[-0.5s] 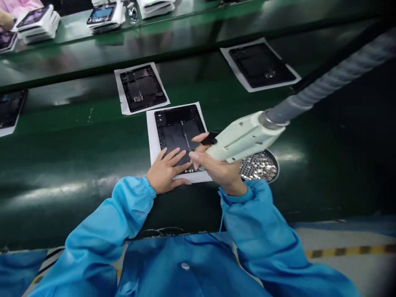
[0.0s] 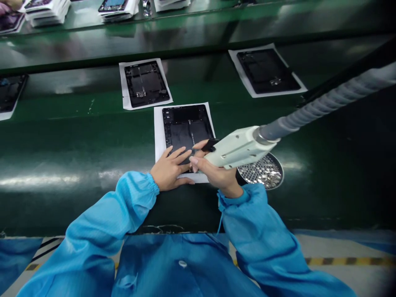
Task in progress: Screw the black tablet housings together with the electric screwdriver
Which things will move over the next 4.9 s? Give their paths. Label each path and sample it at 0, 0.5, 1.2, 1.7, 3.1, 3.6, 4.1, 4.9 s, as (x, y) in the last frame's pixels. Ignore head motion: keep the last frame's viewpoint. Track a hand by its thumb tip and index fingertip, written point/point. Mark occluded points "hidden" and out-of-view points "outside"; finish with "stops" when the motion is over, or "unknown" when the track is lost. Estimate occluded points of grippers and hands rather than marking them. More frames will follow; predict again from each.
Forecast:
white electric screwdriver: hidden hidden (301, 129) (278, 133) (203, 117) (203, 118) (243, 119) (352, 130)
black tablet housing on white sheet: (187, 136) (187, 136) (191, 145) (187, 137) (186, 59) stops
black tablet housing on white sheet: (145, 83) (145, 83) (145, 83) (145, 83) hidden hidden (168, 132) (182, 137)
left hand: (193, 183)/(195, 165) (193, 182)/(195, 164) (155, 149)/(149, 153) (149, 141)/(142, 148) unknown

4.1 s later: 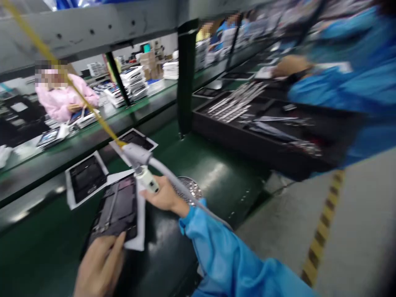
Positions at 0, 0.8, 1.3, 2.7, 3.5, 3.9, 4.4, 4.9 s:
white electric screwdriver: (147, 181) (186, 164) (179, 163) (183, 164) (183, 165) (178, 165) (155, 197) (155, 206)
black tablet housing on white sheet: (116, 212) (130, 208) (131, 203) (137, 204) stops
left hand: (116, 252)/(123, 237) (128, 252)/(143, 243) (128, 245)/(138, 238) (157, 247)/(155, 237) (152, 258)/(156, 244) (152, 235)/(156, 228) stops
right hand: (139, 193)/(139, 187) (165, 177)/(167, 171) (162, 176)/(163, 169) (164, 179)/(165, 174) (163, 182)/(165, 175) (158, 182)/(159, 175) (135, 216)/(139, 213) (135, 226)/(140, 225)

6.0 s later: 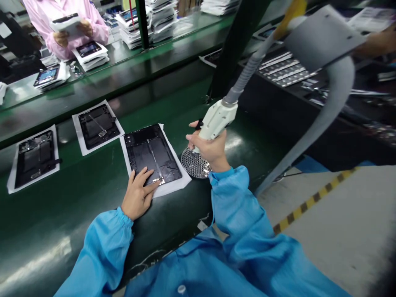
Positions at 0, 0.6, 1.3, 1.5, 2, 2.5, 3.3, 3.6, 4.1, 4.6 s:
white electric screwdriver: (216, 121) (213, 121) (170, 153) (170, 158) (170, 162) (191, 145) (186, 151) (180, 151) (164, 155) (158, 158)
black tablet housing on white sheet: (152, 157) (152, 157) (152, 157) (152, 157) (152, 157) (152, 157) (151, 168) (140, 158) (102, 124) (102, 124)
black tablet housing on white sheet: (98, 126) (98, 126) (98, 126) (98, 126) (98, 126) (98, 126) (98, 126) (98, 126) (98, 126) (53, 139)
left hand: (152, 188)/(161, 182) (154, 186)/(158, 180) (161, 188)/(160, 177) (160, 188)/(160, 178) (161, 188)/(161, 178) (164, 198)/(161, 188) (139, 182)/(134, 189) (117, 167)/(112, 172) (92, 134)/(85, 128) (57, 164)/(64, 159)
right hand: (187, 135)/(191, 127) (187, 135)/(190, 128) (146, 169)/(145, 160) (146, 175)/(148, 172) (146, 178)/(147, 173) (159, 162)/(160, 151) (158, 163)/(161, 160) (158, 163)/(157, 155) (155, 162)/(156, 162) (152, 164)/(149, 162)

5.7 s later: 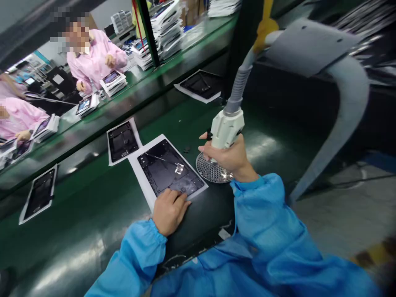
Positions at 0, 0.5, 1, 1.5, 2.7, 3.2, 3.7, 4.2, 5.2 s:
white electric screwdriver: (225, 130) (228, 130) (222, 131) (221, 132) (222, 127) (218, 128) (215, 127) (209, 131) (185, 145)
black tablet housing on white sheet: (168, 171) (170, 171) (170, 171) (170, 171) (170, 171) (170, 171) (170, 171) (170, 171) (158, 164)
left hand: (190, 201)/(187, 195) (186, 195)/(186, 195) (181, 168)/(177, 168) (173, 161)/(169, 160) (181, 170)/(173, 171) (172, 162)/(170, 164) (183, 193)/(184, 196) (185, 191)/(184, 195) (177, 187)/(178, 183)
right hand: (198, 146)/(201, 141) (200, 144)/(204, 137) (198, 145)/(202, 141) (197, 145)/(201, 140) (197, 143)/(199, 137) (196, 143)/(198, 138) (191, 146)/(195, 140) (191, 145)/(194, 140) (160, 163)/(168, 158)

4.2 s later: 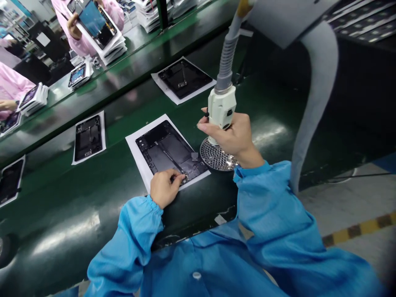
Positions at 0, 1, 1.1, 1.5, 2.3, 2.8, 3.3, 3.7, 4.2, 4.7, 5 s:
white electric screwdriver: (221, 109) (192, 124) (186, 130) (185, 138) (215, 114) (246, 91) (241, 93) (238, 103) (179, 140) (176, 146) (176, 146)
black tablet housing on white sheet: (169, 154) (155, 147) stops
left hand: (183, 175)/(182, 179) (175, 171)/(176, 167) (176, 172)/(177, 167) (176, 172)/(177, 168) (175, 173)/(176, 169) (175, 179)/(177, 176) (175, 178)/(176, 176) (173, 171)/(171, 164) (175, 173)/(175, 166) stops
right hand: (197, 125)/(201, 120) (160, 144)/(169, 139) (157, 148)/(164, 142) (160, 154)/(164, 150) (178, 136)/(183, 129) (207, 114)/(211, 107) (206, 115)/(210, 109) (190, 127)/(196, 117) (154, 158)/(157, 149) (153, 164)/(155, 156) (152, 165)/(157, 160)

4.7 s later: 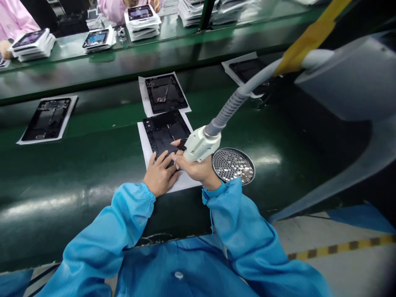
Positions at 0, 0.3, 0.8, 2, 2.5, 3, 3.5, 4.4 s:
white electric screwdriver: (200, 145) (201, 145) (235, 136) (231, 139) (218, 141) (210, 141) (201, 141) (255, 126)
black tablet housing on white sheet: (169, 139) (169, 139) (169, 139) (184, 150) (110, 118) (89, 93) (93, 93) (93, 93)
black tablet housing on white sheet: (165, 92) (165, 92) (165, 92) (165, 92) (165, 92) (165, 92) (149, 81) (182, 144)
left hand: (178, 172)/(179, 164) (179, 172)/(179, 166) (178, 184)/(179, 171) (153, 163)/(146, 168) (72, 122)/(63, 121) (101, 129)/(99, 127) (131, 117)/(136, 116) (178, 179)/(179, 178)
right hand: (170, 156)/(174, 150) (169, 157)/(174, 154) (193, 145)/(197, 134) (196, 146)/(200, 140) (194, 146)/(197, 144) unknown

